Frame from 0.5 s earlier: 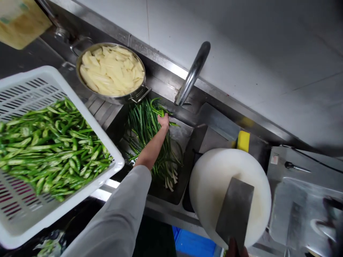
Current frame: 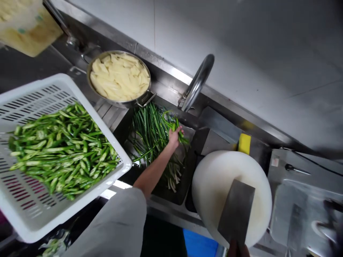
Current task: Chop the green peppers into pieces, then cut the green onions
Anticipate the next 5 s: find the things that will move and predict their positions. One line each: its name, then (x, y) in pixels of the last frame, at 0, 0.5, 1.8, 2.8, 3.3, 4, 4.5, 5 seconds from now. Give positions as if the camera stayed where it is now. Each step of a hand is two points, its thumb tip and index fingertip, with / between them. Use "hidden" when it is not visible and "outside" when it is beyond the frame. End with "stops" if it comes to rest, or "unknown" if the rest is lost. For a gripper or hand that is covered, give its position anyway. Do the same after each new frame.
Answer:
bunch of green peppers: (176, 131) (240, 184) (262, 222) (265, 221) (251, 212) (270, 230) (242, 210) (250, 215)
left hand: (180, 124)/(178, 124) (230, 188)/(239, 181) (246, 226)/(246, 220) (243, 223)/(247, 210) (233, 204)/(230, 202) (265, 207)/(256, 203) (234, 199)/(228, 195) (248, 216)/(249, 211)

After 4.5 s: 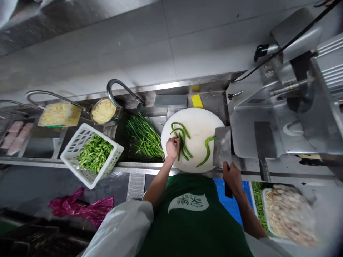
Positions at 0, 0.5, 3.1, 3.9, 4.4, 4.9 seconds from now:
steel cleaver with black handle: (222, 148) (222, 148) (225, 147) (225, 147) (216, 147) (208, 147)
bunch of green peppers: (183, 141) (188, 140) (197, 133) (197, 133) (194, 145) (189, 147)
left hand: (179, 138)/(180, 139) (196, 144)/(198, 142) (196, 145)/(206, 138) (196, 139)/(192, 129) (187, 146)/(181, 137) (176, 147)/(171, 138)

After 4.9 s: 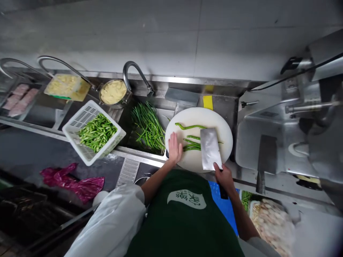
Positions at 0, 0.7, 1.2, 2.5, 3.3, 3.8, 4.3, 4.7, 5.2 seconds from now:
steel cleaver with black handle: (211, 149) (202, 150) (199, 149) (203, 148) (211, 149) (203, 142) (230, 150) (217, 152) (208, 143)
left hand: (179, 143)/(175, 133) (191, 148)/(187, 137) unknown
right hand: (215, 162)/(215, 169) (207, 163)/(207, 166) (205, 163)/(207, 167) (208, 161)/(209, 164) (216, 162)/(216, 165) (206, 156)/(207, 159) (231, 165)/(229, 171) (221, 166)/(221, 170) (213, 157)/(212, 160)

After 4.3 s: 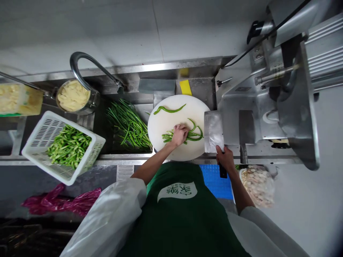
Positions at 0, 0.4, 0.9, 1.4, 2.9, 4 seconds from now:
steel cleaver with black handle: (214, 132) (202, 136) (193, 130) hidden (213, 130) (222, 123)
bunch of green peppers: (183, 135) (178, 137) (176, 137) (183, 135) stops
left hand: (187, 130)/(189, 130) (195, 142)/(189, 129) (193, 143)/(189, 130) (192, 131)/(195, 130) (194, 132)/(196, 127) (202, 133)/(203, 130)
right hand: (216, 146)/(216, 151) (208, 149)/(209, 153) (199, 143)/(200, 145) unknown

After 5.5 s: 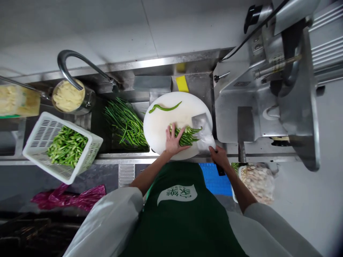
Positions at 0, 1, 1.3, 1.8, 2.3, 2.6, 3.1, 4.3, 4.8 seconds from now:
steel cleaver with black handle: (203, 132) (89, 158) (113, 142) (189, 143) (193, 134) (191, 133) (183, 138) (177, 133) (178, 138)
bunch of green peppers: (186, 136) (69, 148) (53, 151) hidden hidden hidden hidden hidden hidden
single long green pepper: (166, 109) (166, 109) (166, 109) (169, 111) (159, 129) (158, 122) (158, 134) (158, 132) (162, 136)
left hand: (189, 146)/(183, 128) (66, 145)/(56, 144) (56, 146)/(49, 147) (156, 112)/(161, 108) (170, 133)/(171, 132) (169, 127)/(170, 127) (165, 132)/(165, 132) (164, 132)/(167, 130) (171, 136)/(173, 134)
right hand: (209, 147)/(211, 152) (93, 159)/(101, 159) (125, 151)/(131, 153) (191, 159)/(192, 164) (195, 149)/(198, 151) (196, 148)/(198, 148) (191, 153)/(192, 153) (186, 150)/(188, 149) (191, 160)/(189, 154)

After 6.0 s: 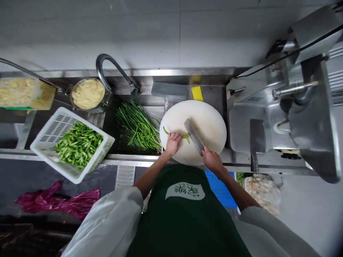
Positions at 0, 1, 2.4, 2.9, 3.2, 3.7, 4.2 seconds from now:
steel cleaver with black handle: (195, 138) (196, 142) (190, 140) (185, 135) (184, 134) (189, 135) (191, 141)
single long green pepper: (176, 136) (180, 140) (178, 134) (179, 134) (178, 134) (177, 134) (185, 140)
left hand: (182, 138)/(184, 137) (183, 142)/(183, 143) (181, 135)/(182, 135) (179, 135)/(182, 135) (178, 135)/(182, 135) (173, 134)/(177, 132) (181, 140)/(182, 139)
right hand: (203, 152)/(204, 151) (206, 156)/(207, 156) (200, 158)/(200, 155) (193, 152)/(192, 148) (191, 151)/(191, 147) (197, 148)/(198, 147) (201, 157)/(201, 155)

